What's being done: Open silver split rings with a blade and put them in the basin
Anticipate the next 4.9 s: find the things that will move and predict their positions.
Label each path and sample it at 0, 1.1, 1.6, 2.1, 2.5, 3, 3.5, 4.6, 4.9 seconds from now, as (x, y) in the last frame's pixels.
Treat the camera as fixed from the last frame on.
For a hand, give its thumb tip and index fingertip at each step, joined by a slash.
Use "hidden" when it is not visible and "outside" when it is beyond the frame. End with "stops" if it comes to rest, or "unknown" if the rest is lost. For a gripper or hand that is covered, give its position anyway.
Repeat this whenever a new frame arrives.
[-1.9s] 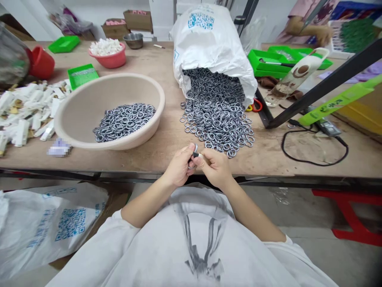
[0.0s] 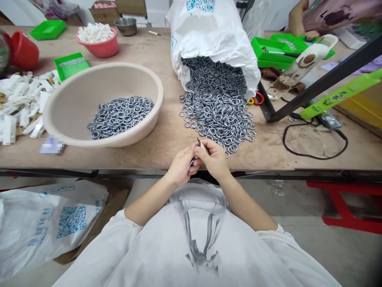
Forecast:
small blade with pale handle: (203, 147) (212, 143) (212, 149) (209, 148) (199, 154) (196, 155) hidden (204, 144) (198, 152)
silver split ring: hidden hidden (200, 146) (193, 149) (192, 149) (193, 150) (195, 157) hidden hidden
silver split ring: hidden hidden hidden hidden hidden hidden (214, 152) (196, 146) (195, 146)
right hand: (196, 148)/(196, 147) (206, 143)/(209, 144) (202, 140)/(201, 149) (198, 146)/(197, 145) (196, 156)/(199, 159) (191, 157)/(204, 165) (214, 130)/(217, 142) (196, 144)/(198, 148) (196, 153)/(204, 161)

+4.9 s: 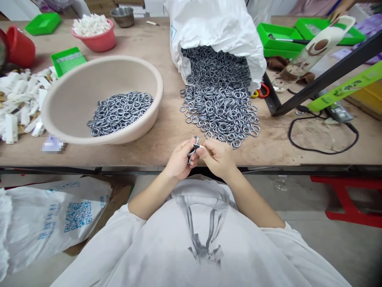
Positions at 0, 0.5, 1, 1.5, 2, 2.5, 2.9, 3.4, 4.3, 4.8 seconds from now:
small blade with pale handle: (200, 147) (205, 134) (208, 125) (210, 134) (209, 137) (201, 148) (204, 132) (208, 135) (203, 150) (210, 134)
bunch of silver split rings: (190, 156) (192, 161) (183, 152) (189, 147) (193, 159) (191, 158) (188, 159) (187, 152) (189, 158) (191, 164)
silver split ring: hidden hidden (215, 148) (202, 143) (198, 145) (196, 144) (193, 147) hidden hidden hidden
silver split ring: hidden hidden hidden (197, 133) (197, 133) (197, 133) (197, 133) (195, 136) (195, 144) (199, 151)
left hand: (198, 137)/(194, 149) (203, 144)/(198, 156) (188, 138)/(188, 142) (200, 139)/(200, 146) (202, 142)/(198, 152) (199, 140)/(195, 150) (197, 149)/(196, 154) (193, 136)/(192, 142) (198, 140)/(196, 149) (201, 145)/(199, 155)
right hand: (197, 149)/(206, 157) (206, 133)/(211, 147) (203, 127)/(207, 129) (200, 135)/(201, 146) (200, 138)/(201, 143) (194, 149)/(204, 159) (196, 134)/(201, 136) (198, 132)/(199, 140) (196, 151)/(202, 156) (204, 136)/(208, 147)

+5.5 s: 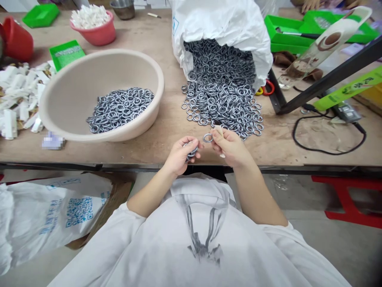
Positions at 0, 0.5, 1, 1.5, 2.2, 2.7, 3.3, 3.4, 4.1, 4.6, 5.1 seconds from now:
small blade with pale handle: (219, 137) (214, 139) (202, 147) (195, 131) (189, 118) (207, 130) (208, 141) (202, 147) (202, 122) (210, 118) (203, 137)
bunch of silver split rings: (191, 151) (191, 151) (190, 156) (193, 164) (180, 150) (187, 146) (189, 157) (188, 157) (188, 155) (185, 150) (190, 154)
silver split ring: (208, 138) (203, 144) (197, 143) (201, 154) hidden hidden hidden hidden hidden hidden hidden
silver split ring: hidden hidden hidden hidden hidden (200, 138) (196, 143) (195, 143) (193, 146) hidden hidden
left hand: (201, 140)/(197, 144) (205, 143)/(201, 148) (198, 144)/(195, 149) (202, 150)/(197, 156) (183, 138)/(186, 139) (201, 139)/(197, 142) (199, 142)/(195, 150) (198, 142)/(194, 149) (194, 146)/(199, 142) (192, 136)/(188, 142) (200, 140)/(196, 148)
right hand: (210, 129)/(209, 140) (205, 138)/(201, 141) (199, 150)/(203, 154) (209, 135)/(213, 145) (191, 119)/(189, 116) (200, 132)/(200, 135) (201, 142)/(206, 149) (198, 149)/(206, 155) (197, 126)/(199, 120) (202, 121)/(201, 124) (194, 143)/(195, 137)

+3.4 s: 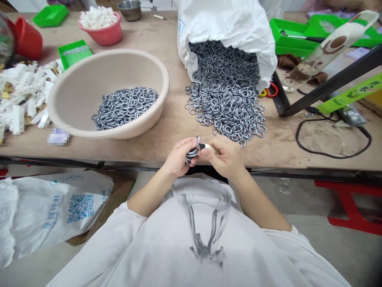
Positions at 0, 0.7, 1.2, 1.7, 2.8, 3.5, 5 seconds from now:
small blade with pale handle: (205, 147) (205, 122) (214, 119) (207, 137) (205, 148) (212, 137) (225, 136)
left hand: (201, 141)/(197, 148) (197, 145)/(202, 141) (196, 135)/(191, 141) (203, 139)/(198, 147) (204, 146)/(201, 152) (141, 89)/(133, 81) (202, 114)/(203, 112)
right hand: (201, 147)/(209, 154) (200, 126)/(202, 120) (205, 121)/(204, 124) (197, 142)/(198, 137) (203, 146)/(206, 152) (208, 136)/(211, 143) (217, 133)/(217, 137)

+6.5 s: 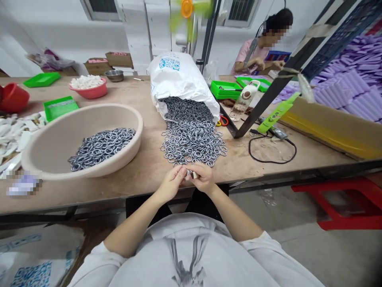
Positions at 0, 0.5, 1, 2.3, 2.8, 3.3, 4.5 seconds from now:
small blade with pale handle: (194, 175) (186, 165) (181, 171) (184, 165) (180, 169) (184, 166) (188, 169)
silver split ring: (188, 174) (178, 165) (175, 167) hidden hidden hidden hidden
silver split ring: hidden hidden hidden (176, 165) (177, 166) (159, 172) hidden
silver split ring: hidden hidden hidden hidden hidden (177, 165) (177, 175)
left hand: (186, 167)/(186, 178) (177, 160)/(177, 171) (177, 159)/(176, 169) (176, 159)/(175, 169) (176, 157)/(175, 168) (159, 166)/(162, 167) (175, 172)/(178, 176)
right hand: (185, 178)/(180, 168) (180, 167)/(183, 170) (175, 173)/(183, 177) (177, 167)/(178, 165) (175, 172)/(182, 178) (178, 167)/(181, 165) (179, 171)/(178, 169)

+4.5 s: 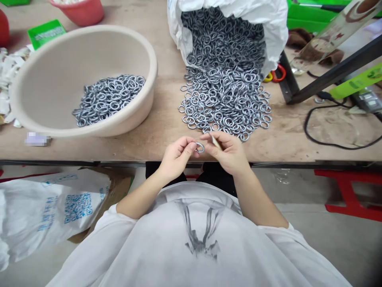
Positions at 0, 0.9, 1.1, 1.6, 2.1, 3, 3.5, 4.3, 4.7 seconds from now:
small blade with pale handle: (215, 142) (212, 147) (213, 140) (204, 152) (208, 135) (207, 143) (198, 148) (198, 151) (214, 126)
silver split ring: (199, 147) (202, 146) (201, 151) (197, 147) (185, 145) hidden hidden hidden hidden
silver split ring: hidden hidden hidden hidden hidden (198, 141) (194, 141) (196, 146) (194, 154)
left hand: (198, 144)/(200, 148) (206, 143)/(200, 154) (204, 143)/(199, 156) (200, 142)/(193, 156) (187, 138)/(190, 138) (202, 138)/(202, 146) (195, 135)/(191, 148) (197, 138)/(191, 151) (196, 149)/(193, 163)
right hand: (204, 144)/(201, 139) (200, 150)/(199, 144) (204, 142)/(201, 144) (198, 156)/(208, 162) (207, 137)/(208, 136) (199, 141)/(194, 141) (194, 151)/(199, 155) (193, 155)/(203, 163) (205, 127)/(209, 131)

